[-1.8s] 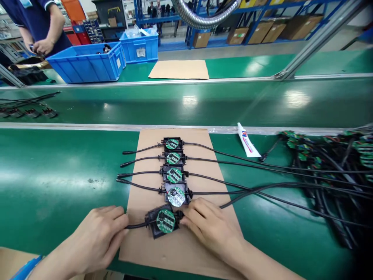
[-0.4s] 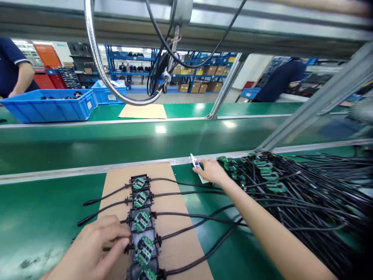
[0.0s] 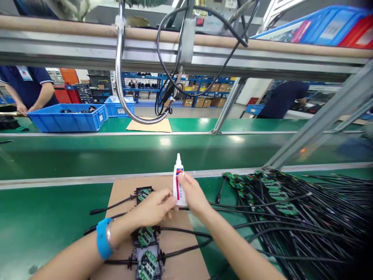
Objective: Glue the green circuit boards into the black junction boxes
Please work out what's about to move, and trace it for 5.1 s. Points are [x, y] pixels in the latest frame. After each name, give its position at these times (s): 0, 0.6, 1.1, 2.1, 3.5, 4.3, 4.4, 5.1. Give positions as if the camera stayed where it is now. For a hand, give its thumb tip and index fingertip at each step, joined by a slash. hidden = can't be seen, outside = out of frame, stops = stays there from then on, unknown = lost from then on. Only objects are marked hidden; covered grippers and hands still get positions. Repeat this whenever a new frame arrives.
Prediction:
white glue tube: [180, 184] [161, 197] [144, 186] [129, 172] [136, 171] [128, 186] [128, 187] [131, 184]
left hand: [175, 198]/[174, 203] [162, 200]/[164, 211] [150, 183]/[149, 192] [141, 221]/[146, 206] [139, 226]/[145, 211] [140, 258]/[147, 226] [140, 259]/[147, 227] [138, 252]/[148, 227]
right hand: [179, 172]/[175, 183] [162, 200]/[161, 210] [153, 195]/[141, 184] [133, 160]/[136, 171] [141, 161]/[143, 173] [135, 179]/[138, 193] [135, 180]/[140, 194] [136, 175]/[142, 189]

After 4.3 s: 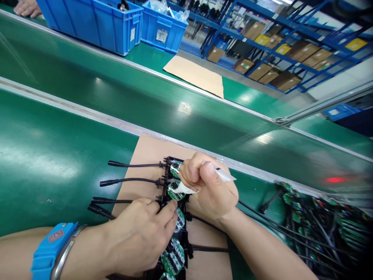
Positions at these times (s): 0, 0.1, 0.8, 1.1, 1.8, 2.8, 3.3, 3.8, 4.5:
white glue tube: [203, 180] [208, 186] [208, 177] [237, 197] [207, 229] [249, 274] outside outside outside
left hand: [167, 248]/[179, 211] [167, 248]/[179, 212] [165, 239]/[179, 212] [166, 261]/[178, 242] [168, 275]/[175, 248] outside outside outside outside
right hand: [205, 162]/[196, 183] [212, 168]/[203, 190] [212, 157]/[203, 179] [250, 177]/[229, 203] [218, 220]/[207, 238] [273, 272]/outside outside outside outside

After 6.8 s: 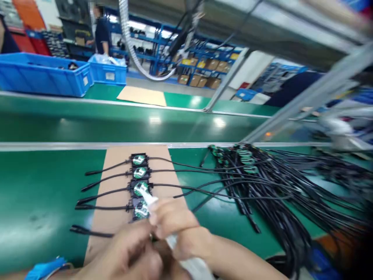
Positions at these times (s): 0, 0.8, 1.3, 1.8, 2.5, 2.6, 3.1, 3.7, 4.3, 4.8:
left hand: [165, 256]/[171, 248] [129, 198]/[133, 197] [122, 234]/[122, 237] [128, 236]/[132, 241] [127, 234]/[132, 237] [127, 238]/[131, 244] [128, 229]/[132, 224] [135, 243]/[144, 232] [142, 249]/[150, 238] [143, 259]/[155, 231]

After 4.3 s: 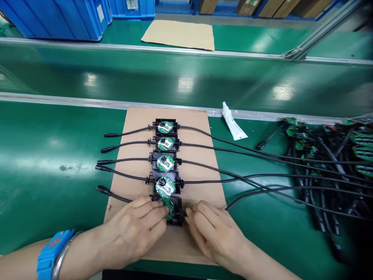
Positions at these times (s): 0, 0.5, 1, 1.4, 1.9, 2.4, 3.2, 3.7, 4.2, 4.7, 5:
round green circuit board with cables: [168, 206] [169, 203] [171, 205] [166, 220] stops
black junction box: [171, 210] [169, 210] [170, 211] [167, 221] stops
round green circuit board with cables: [166, 187] [166, 187] [166, 187] [165, 188] [167, 182] [165, 181] [166, 181] [170, 180] [170, 182] [171, 179] [171, 178]
left hand: [159, 231]/[169, 220] [159, 237]/[176, 213] [159, 237]/[181, 216] [140, 182]/[146, 182] [149, 182]/[148, 186] [149, 180]/[151, 184] [145, 187]/[151, 184] [159, 192]/[168, 187] [159, 195]/[169, 193] [158, 201]/[179, 186] [159, 201]/[180, 183]
right hand: [190, 218]/[192, 230] [189, 211]/[188, 223] [192, 212]/[183, 218] [193, 186]/[185, 182] [191, 192]/[189, 203] [177, 195]/[167, 182] [174, 194]/[169, 187] [185, 198]/[180, 191] [192, 184]/[192, 192] [195, 187]/[187, 190] [193, 182]/[183, 183]

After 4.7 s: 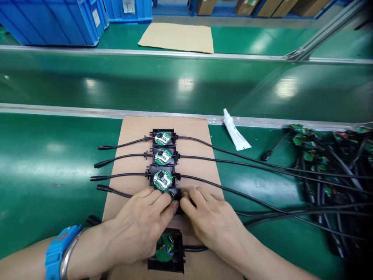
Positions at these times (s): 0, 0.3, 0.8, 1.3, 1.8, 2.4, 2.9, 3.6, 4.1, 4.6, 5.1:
round green circuit board with cables: [169, 196] [169, 195] [164, 211] [161, 210] [165, 212] stops
black junction box: [169, 201] [170, 200] [166, 212] [160, 215] [167, 212] stops
round green circuit board with cables: [163, 180] [163, 180] [163, 180] [163, 180] [168, 174] [166, 183] [165, 182] [165, 182] [165, 182] [165, 183] [167, 181]
left hand: [154, 224]/[177, 205] [155, 223]/[178, 202] [142, 210]/[149, 211] [143, 204]/[148, 209] [144, 187]/[146, 185] [149, 183]/[154, 183] [150, 180]/[155, 180] [150, 182]/[151, 190] [151, 183]/[144, 191] [143, 201]/[161, 179] [159, 193]/[165, 195]
right hand: [194, 207]/[186, 210] [193, 202]/[182, 203] [184, 222]/[170, 209] [164, 225]/[155, 210] [197, 187]/[191, 188] [189, 194]/[187, 202] [176, 199]/[168, 184] [172, 195]/[166, 182] [172, 195]/[165, 181] [181, 198]/[173, 190] [185, 190]/[185, 198]

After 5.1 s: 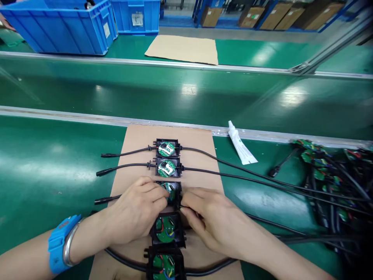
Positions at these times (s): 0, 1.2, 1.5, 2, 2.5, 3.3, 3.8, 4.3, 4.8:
round green circuit board with cables: [170, 193] [169, 190] [167, 197] [162, 190] [170, 212] stops
black junction box: [170, 194] [170, 194] [168, 198] [163, 193] [173, 213] stops
left hand: [161, 207]/[168, 209] [163, 216]/[179, 200] [149, 200]/[160, 195] [150, 194]/[151, 198] [143, 165]/[145, 166] [150, 163]/[157, 159] [152, 163]/[151, 172] [152, 166]/[148, 172] [148, 166]/[144, 172]
right hand: [189, 205]/[188, 215] [188, 196]/[190, 210] [192, 201]/[182, 202] [156, 208]/[157, 209] [194, 172]/[187, 166] [181, 177]/[174, 174] [177, 177]/[167, 170] [177, 177]/[166, 170] [177, 178]/[169, 173]

